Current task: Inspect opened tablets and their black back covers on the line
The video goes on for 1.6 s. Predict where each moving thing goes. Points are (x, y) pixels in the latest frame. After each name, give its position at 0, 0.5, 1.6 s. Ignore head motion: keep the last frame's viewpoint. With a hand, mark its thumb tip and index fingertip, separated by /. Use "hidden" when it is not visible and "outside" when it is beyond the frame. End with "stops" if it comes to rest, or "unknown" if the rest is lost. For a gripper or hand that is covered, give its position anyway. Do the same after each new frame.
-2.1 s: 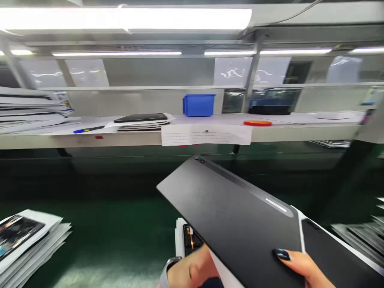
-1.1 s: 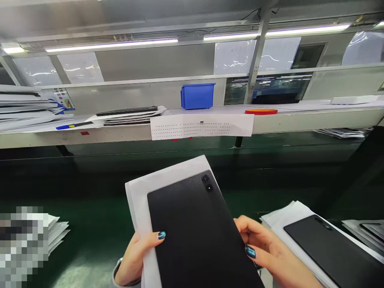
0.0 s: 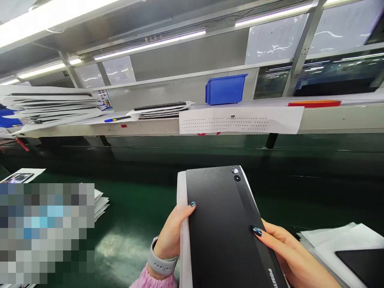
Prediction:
white foam sheet: (219, 232) (221, 231) (229, 253)
left hand: (197, 203)/(202, 198) (200, 206)/(205, 199) (188, 197)/(202, 195)

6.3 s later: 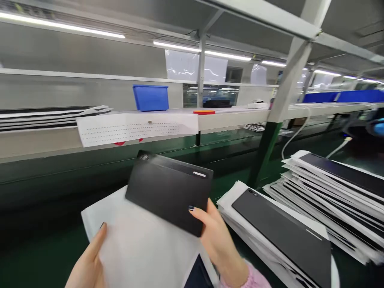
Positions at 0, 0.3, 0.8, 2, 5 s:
black tablet with one open side: (170, 190) (134, 245) (127, 247) (138, 253) (162, 254)
white foam sheet: (144, 244) (132, 256) (123, 258) (135, 257) (165, 243)
left hand: (109, 220)/(130, 225) (83, 231)/(119, 212) (86, 241)/(109, 221) (96, 232)/(115, 219) (77, 262)/(87, 234)
right hand: (189, 210)/(186, 194) (178, 247)/(138, 262) (177, 258)/(157, 285) (171, 223)/(183, 236) unknown

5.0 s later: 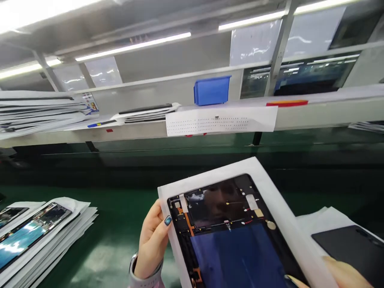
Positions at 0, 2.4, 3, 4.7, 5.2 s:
black tablet with one open side: (231, 244) (229, 265) (227, 279) outside outside
white foam sheet: (234, 236) (233, 262) (229, 282) outside outside
black tablet with logo: (354, 252) (354, 252) (354, 252) outside (359, 252)
white foam sheet: (339, 244) (339, 244) (339, 244) outside outside

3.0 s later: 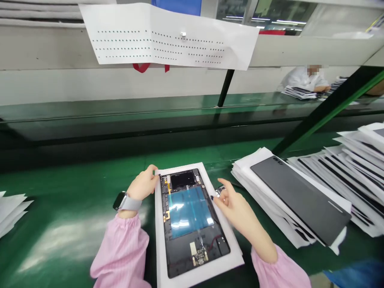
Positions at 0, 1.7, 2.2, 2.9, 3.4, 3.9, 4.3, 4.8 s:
black tablet with one open side: (191, 218) (205, 231) stops
white foam sheet: (192, 222) (222, 228) stops
black tablet with logo: (299, 196) (301, 192) (291, 166) (171, 164) (159, 183) (175, 179) stops
white foam sheet: (293, 194) (293, 191) (310, 180) (183, 177) (173, 185) (178, 186) (177, 194) (174, 193)
right hand: (218, 195)/(215, 182) (357, 215)/(349, 216) (307, 188)/(305, 184) (210, 170)/(213, 145) (206, 168)/(198, 179) (204, 163)/(204, 161) (198, 158)/(196, 165) (201, 155)/(199, 169)

